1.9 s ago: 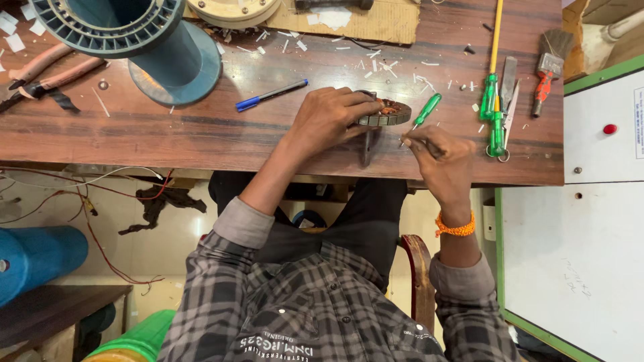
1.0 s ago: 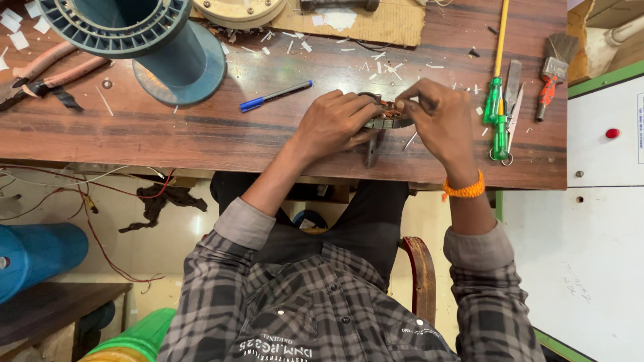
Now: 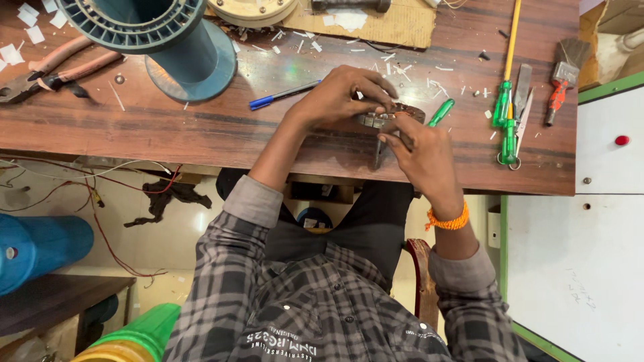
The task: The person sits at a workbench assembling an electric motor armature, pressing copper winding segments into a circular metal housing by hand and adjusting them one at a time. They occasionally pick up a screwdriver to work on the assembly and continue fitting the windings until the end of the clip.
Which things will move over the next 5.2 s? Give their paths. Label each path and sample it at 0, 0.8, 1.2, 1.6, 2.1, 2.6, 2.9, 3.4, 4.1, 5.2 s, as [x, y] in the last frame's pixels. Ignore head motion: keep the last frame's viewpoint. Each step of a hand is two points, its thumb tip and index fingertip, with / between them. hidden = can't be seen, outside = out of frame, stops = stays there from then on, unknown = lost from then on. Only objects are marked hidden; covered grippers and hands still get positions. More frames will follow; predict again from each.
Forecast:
left hand: [381, 113]/[390, 105] [382, 131]/[391, 108] [379, 130]/[390, 109] [379, 134]/[389, 112] [382, 136]/[393, 111] [405, 106]/[398, 72] [384, 113]/[392, 104] [389, 138]/[396, 108] [385, 133]/[389, 109] [397, 115]/[401, 105]
right hand: [381, 136]/[389, 130] [432, 152]/[433, 150] [420, 110]/[420, 107] [410, 124]/[414, 122] [406, 82]/[413, 83] [403, 75]/[415, 76] [387, 120]/[395, 119] [402, 155]/[407, 155] [415, 94]/[421, 94] [382, 151]/[389, 149]

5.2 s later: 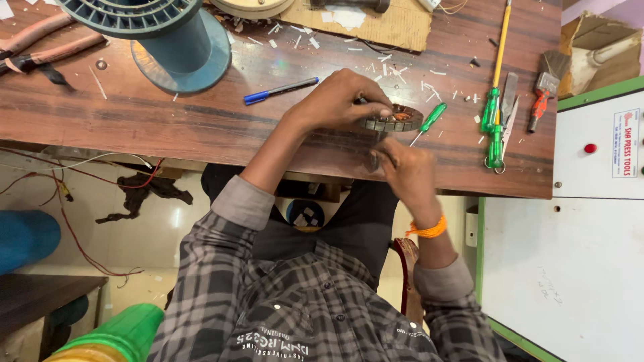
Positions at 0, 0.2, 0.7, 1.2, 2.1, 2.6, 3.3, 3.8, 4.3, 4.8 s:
left hand: [389, 116]/[394, 107] [379, 134]/[387, 110] [372, 130]/[380, 108] [375, 130]/[381, 107] [377, 137]/[380, 113] [381, 99]/[386, 91] [379, 141]/[376, 112] [377, 134]/[390, 113] [372, 133]/[384, 109] [384, 107]/[379, 80]
right hand: [373, 151]/[380, 150] [389, 159]/[390, 155] [404, 158]/[402, 152] [415, 118]/[420, 118] [390, 74]/[399, 72] [388, 82]/[398, 80] [388, 152]/[387, 149] [408, 151]/[411, 147] [408, 116]/[410, 112] [386, 91]/[392, 88]

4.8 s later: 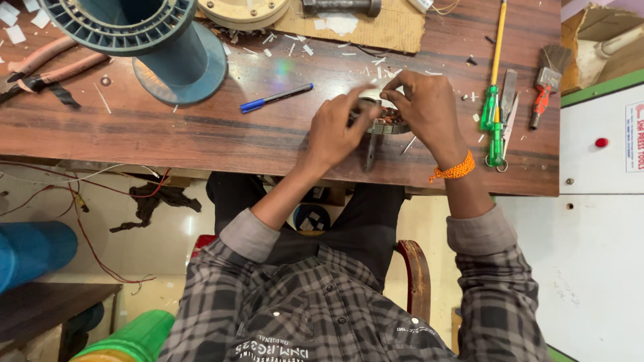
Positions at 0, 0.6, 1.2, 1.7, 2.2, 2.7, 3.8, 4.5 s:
left hand: [381, 109]/[376, 83] [374, 115]/[381, 106] [375, 147]/[378, 113] [372, 133]/[374, 110] [373, 135]/[376, 110] [389, 103]/[389, 90] [374, 134]/[383, 108] [375, 134]/[379, 108]
right hand: [384, 93]/[390, 90] [375, 135]/[381, 128] [381, 168]/[380, 164] [407, 130]/[409, 125] [394, 81]/[403, 81] [386, 80]/[395, 80] [421, 153]/[425, 152] [411, 132]/[414, 134]

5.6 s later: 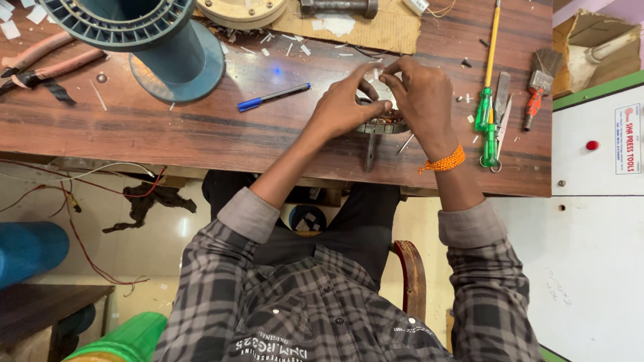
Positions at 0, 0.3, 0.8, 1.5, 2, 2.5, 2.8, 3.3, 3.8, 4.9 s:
left hand: [384, 109]/[377, 72] [376, 113]/[382, 104] [376, 116]/[383, 109] [366, 134]/[379, 111] [368, 137]/[377, 113] [366, 137]/[376, 113] [367, 138]/[376, 113] [367, 137]/[372, 114] [377, 137]/[371, 117] [374, 140]/[374, 109]
right hand: [382, 75]/[391, 72] [377, 124]/[382, 117] [364, 160]/[368, 157] [407, 132]/[412, 129] [405, 136]/[409, 134] [400, 132]/[406, 131] [398, 115]/[404, 113] [395, 117]/[397, 114] [375, 85]/[385, 82] [390, 165]/[389, 161]

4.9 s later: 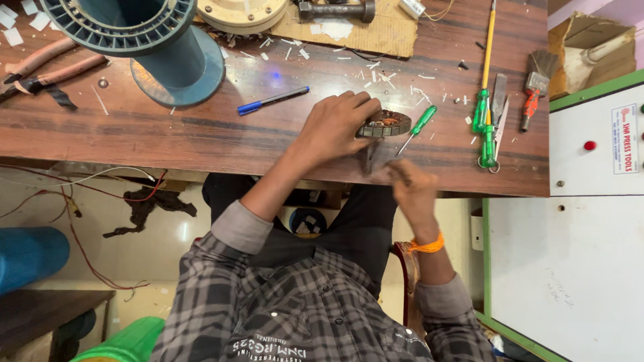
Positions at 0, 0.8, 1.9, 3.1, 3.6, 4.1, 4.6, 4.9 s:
left hand: [373, 143]/[373, 112] [364, 142]/[373, 114] [374, 122]/[384, 117] [368, 139]/[374, 118] [380, 110]/[384, 94] [375, 120]/[383, 112] [368, 138]/[378, 112] [363, 137]/[376, 113]
right hand: [389, 167]/[388, 163] [399, 93]/[409, 93] [373, 149]/[389, 153] [385, 93]/[393, 93] [371, 92]/[383, 89] [368, 155]/[380, 152] [411, 152]/[415, 148] [402, 128]/[409, 127]

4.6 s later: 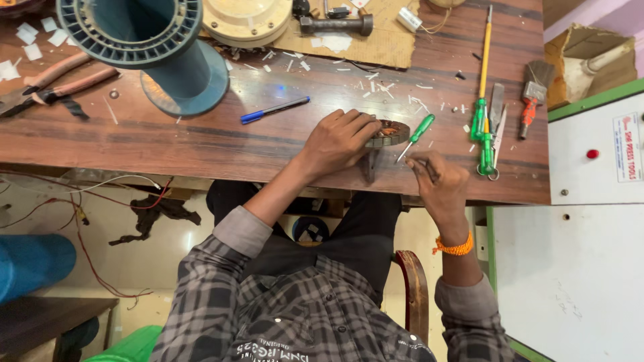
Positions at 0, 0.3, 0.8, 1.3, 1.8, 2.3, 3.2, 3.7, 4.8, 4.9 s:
left hand: [369, 147]/[378, 122] [364, 146]/[376, 122] [365, 148]/[372, 124] [370, 117]/[369, 113] [363, 132]/[373, 126] [373, 156]/[372, 132] [370, 147]/[373, 122] [382, 112]/[380, 96] [371, 145]/[379, 120] [370, 146]/[378, 121]
right hand: [411, 160]/[415, 157] [402, 136]/[408, 136] [399, 141]/[406, 140] [374, 105]/[386, 102] [372, 140]/[379, 132] [368, 177]/[378, 177] [398, 104]/[402, 100] [380, 96]/[389, 92] [412, 160]/[417, 159] [407, 154]/[413, 153]

